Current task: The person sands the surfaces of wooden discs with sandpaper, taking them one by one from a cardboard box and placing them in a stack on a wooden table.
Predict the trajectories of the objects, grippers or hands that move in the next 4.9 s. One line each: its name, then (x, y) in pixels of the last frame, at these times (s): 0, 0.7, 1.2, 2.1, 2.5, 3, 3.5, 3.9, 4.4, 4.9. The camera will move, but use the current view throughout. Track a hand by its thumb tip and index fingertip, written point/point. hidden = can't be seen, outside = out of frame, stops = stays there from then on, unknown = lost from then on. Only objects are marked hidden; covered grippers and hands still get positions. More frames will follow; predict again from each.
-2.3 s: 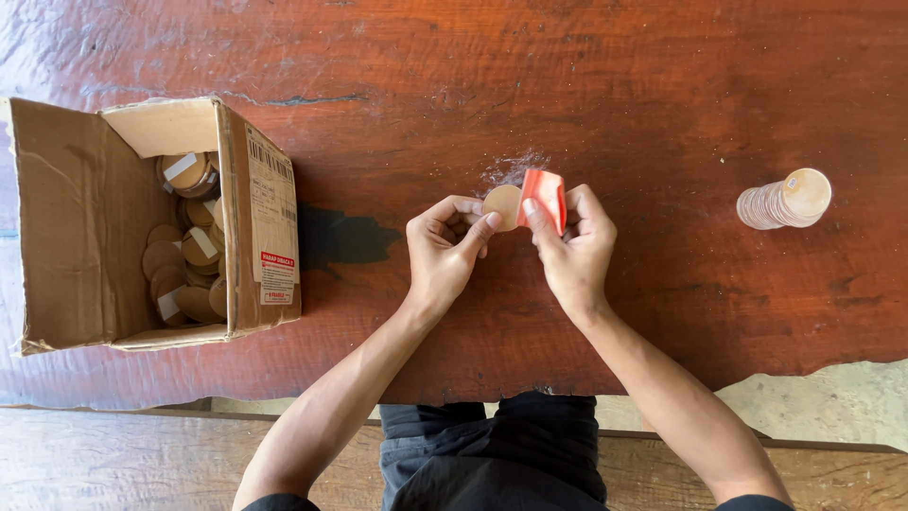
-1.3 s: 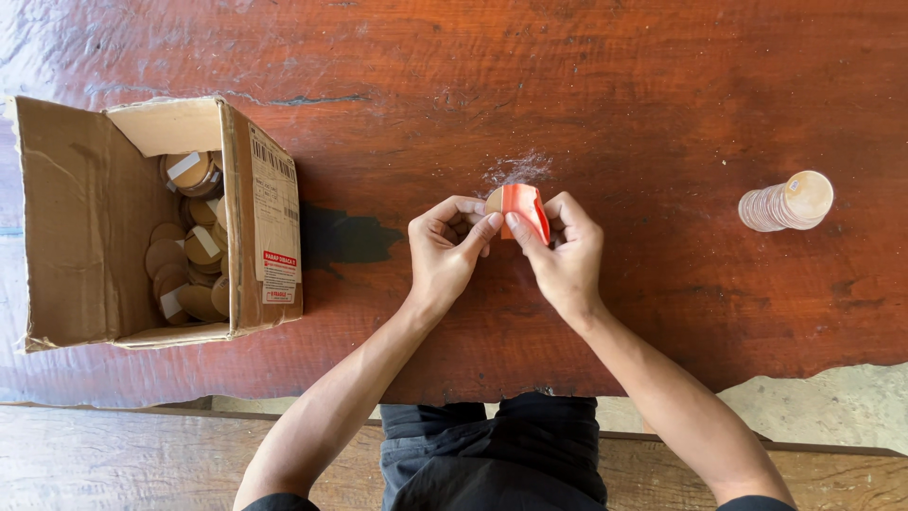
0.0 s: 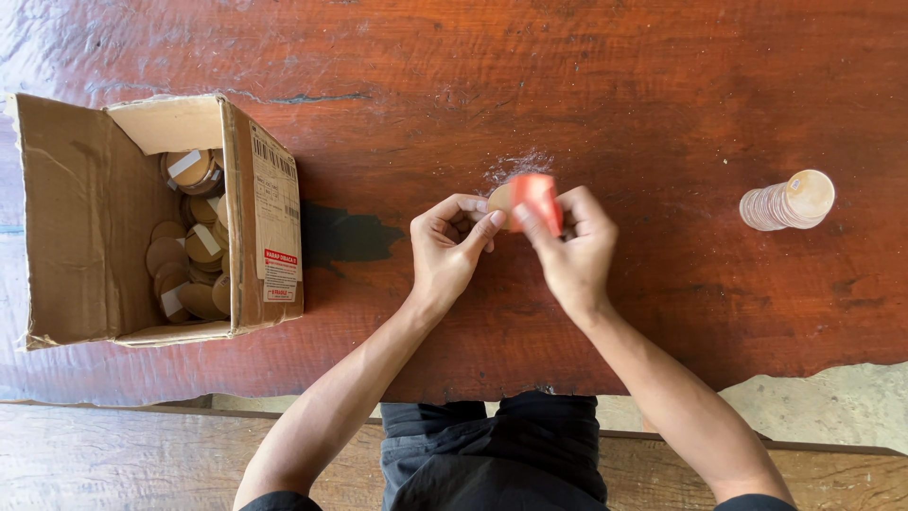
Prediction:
folded orange sandpaper: (535, 203) (525, 207) (522, 208) (534, 198) (523, 206) (545, 192) (555, 186) (549, 189) (546, 191) (521, 205)
right hand: (523, 207)/(543, 214) (514, 211)/(534, 219) (509, 212)/(533, 220) (523, 201)/(545, 212) (513, 208)/(537, 218) (533, 195)/(553, 206) (547, 188)/(565, 203) (539, 190)/(560, 202) (535, 193)/(554, 205) (507, 208)/(530, 216)

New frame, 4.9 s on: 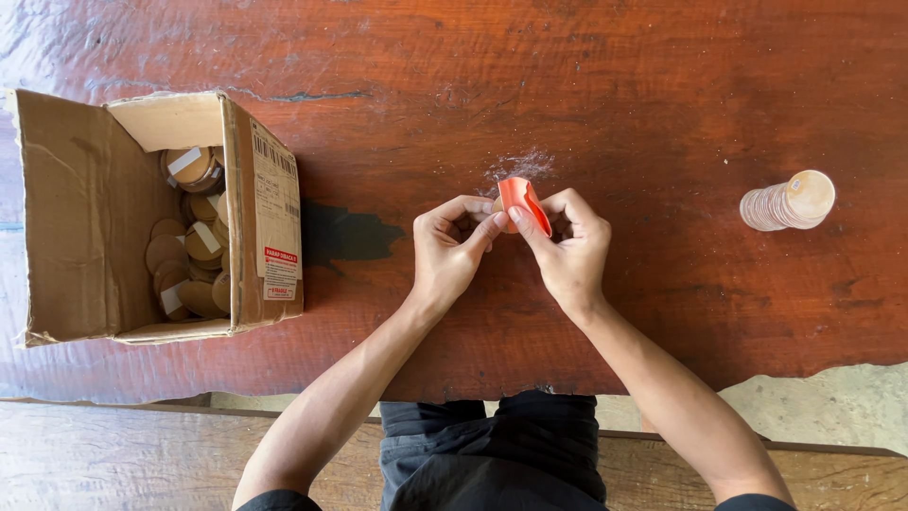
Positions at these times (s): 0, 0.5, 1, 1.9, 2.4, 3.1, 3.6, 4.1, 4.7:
folded orange sandpaper: (522, 204) (523, 203) (542, 190) (554, 184) (534, 191) (544, 185) (551, 183) (515, 201) (540, 186)
right hand: (509, 207)/(531, 215) (513, 204)/(535, 210) (533, 191)/(552, 204) (545, 187)/(562, 200) (527, 196)/(544, 202) (536, 189)/(552, 198) (543, 186)/(560, 198) (508, 208)/(524, 206) (533, 188)/(545, 189)

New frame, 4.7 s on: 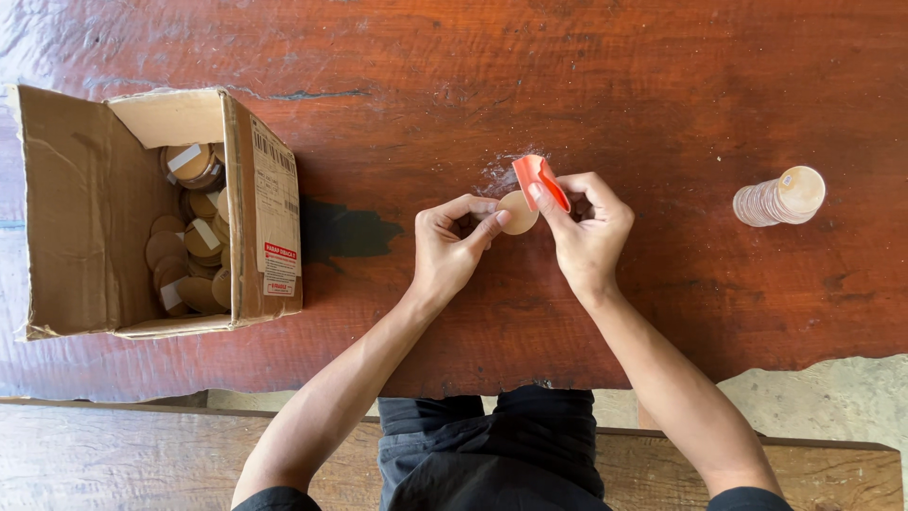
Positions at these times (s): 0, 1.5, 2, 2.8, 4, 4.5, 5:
folded orange sandpaper: (538, 182) (513, 196) (534, 182) (533, 184) (552, 173) stops
round wooden disc: (518, 212) (516, 217) (519, 216) (516, 214) (830, 184) (796, 197) (796, 197)
left hand: (507, 212)/(504, 211) (509, 214)/(509, 214) (510, 215)/(510, 213) (508, 213)/(508, 211) (801, 183)/(787, 164) (792, 166)/(766, 173) (396, 138)/(389, 126)
right hand: (531, 184)/(543, 184) (508, 199)/(518, 195) (532, 183)/(542, 181) (529, 188)/(539, 184) (550, 180)/(556, 188) stops

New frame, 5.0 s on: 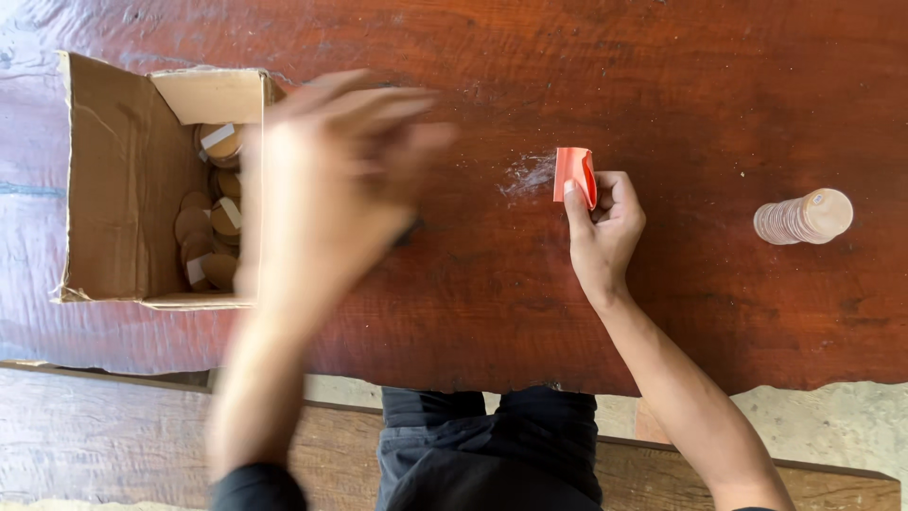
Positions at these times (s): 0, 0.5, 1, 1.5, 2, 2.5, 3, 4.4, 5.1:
folded orange sandpaper: (575, 175) (571, 177) (571, 177) (586, 172) (586, 181) (573, 191) (574, 187) (572, 186) (548, 199)
round wooden disc: hidden hidden (235, 243) (392, 187) (534, 173) stops
left hand: (440, 123)/(433, 111) (229, 249)/(214, 280) (237, 232)/(240, 233) (361, 199)/(376, 203) (524, 180)/(522, 177) (530, 185)/(526, 184) stops
right hand: (573, 183)/(580, 193) (569, 183)/(578, 194) (570, 184)/(579, 193) (577, 179)/(585, 190) (573, 187)/(580, 185) (565, 187)/(565, 202) (565, 186)/(563, 204) (567, 181)/(577, 206) (545, 200)/(557, 221)

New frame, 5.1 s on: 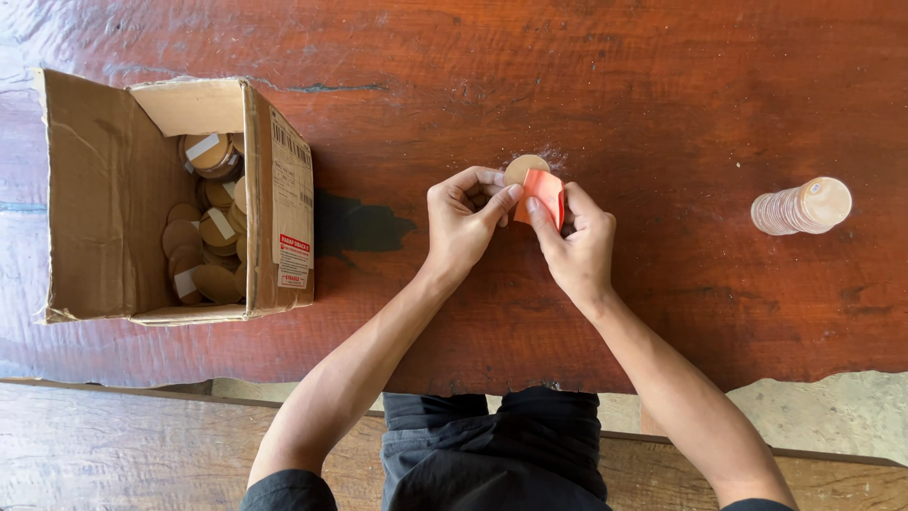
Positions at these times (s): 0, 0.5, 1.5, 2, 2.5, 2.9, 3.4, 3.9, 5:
folded orange sandpaper: (541, 197) (546, 193) (579, 175) (570, 180) (555, 187) (565, 182) (548, 190) (544, 191) (566, 178)
right hand: (538, 198)/(551, 219) (544, 191)/(554, 212) (575, 178)/(579, 201) (563, 178)/(573, 206) (548, 189)/(559, 210) (557, 183)/(569, 206) (539, 192)/(557, 207) (535, 193)/(550, 212) (560, 179)/(574, 199)

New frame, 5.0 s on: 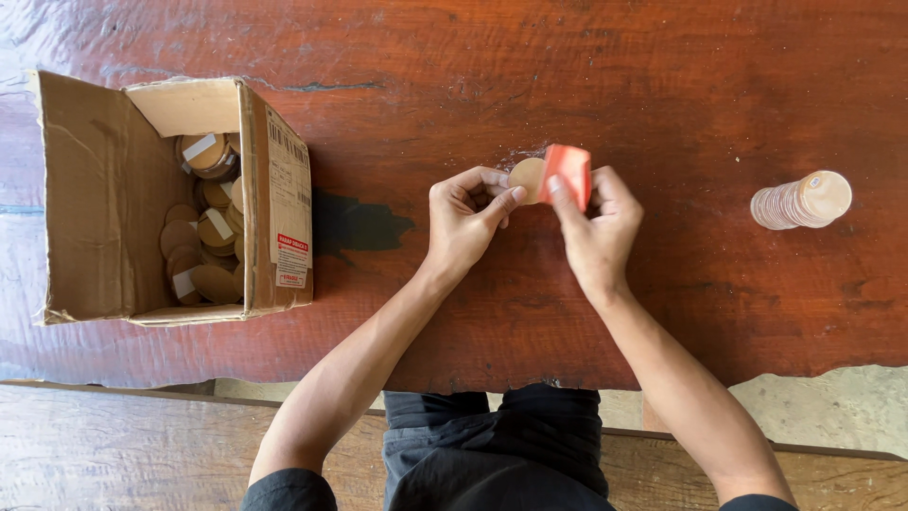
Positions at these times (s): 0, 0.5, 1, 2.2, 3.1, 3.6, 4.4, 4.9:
folded orange sandpaper: (565, 176) (545, 185) (547, 185) (544, 185) (544, 187) (557, 180) (545, 186) (563, 176)
right hand: (558, 177)/(573, 197) (535, 188)/(554, 207) (536, 185)/(555, 204) (536, 187)/(553, 204) (535, 189)/(554, 206) (545, 185)/(562, 198) (534, 189)/(555, 202) (550, 180)/(569, 196)

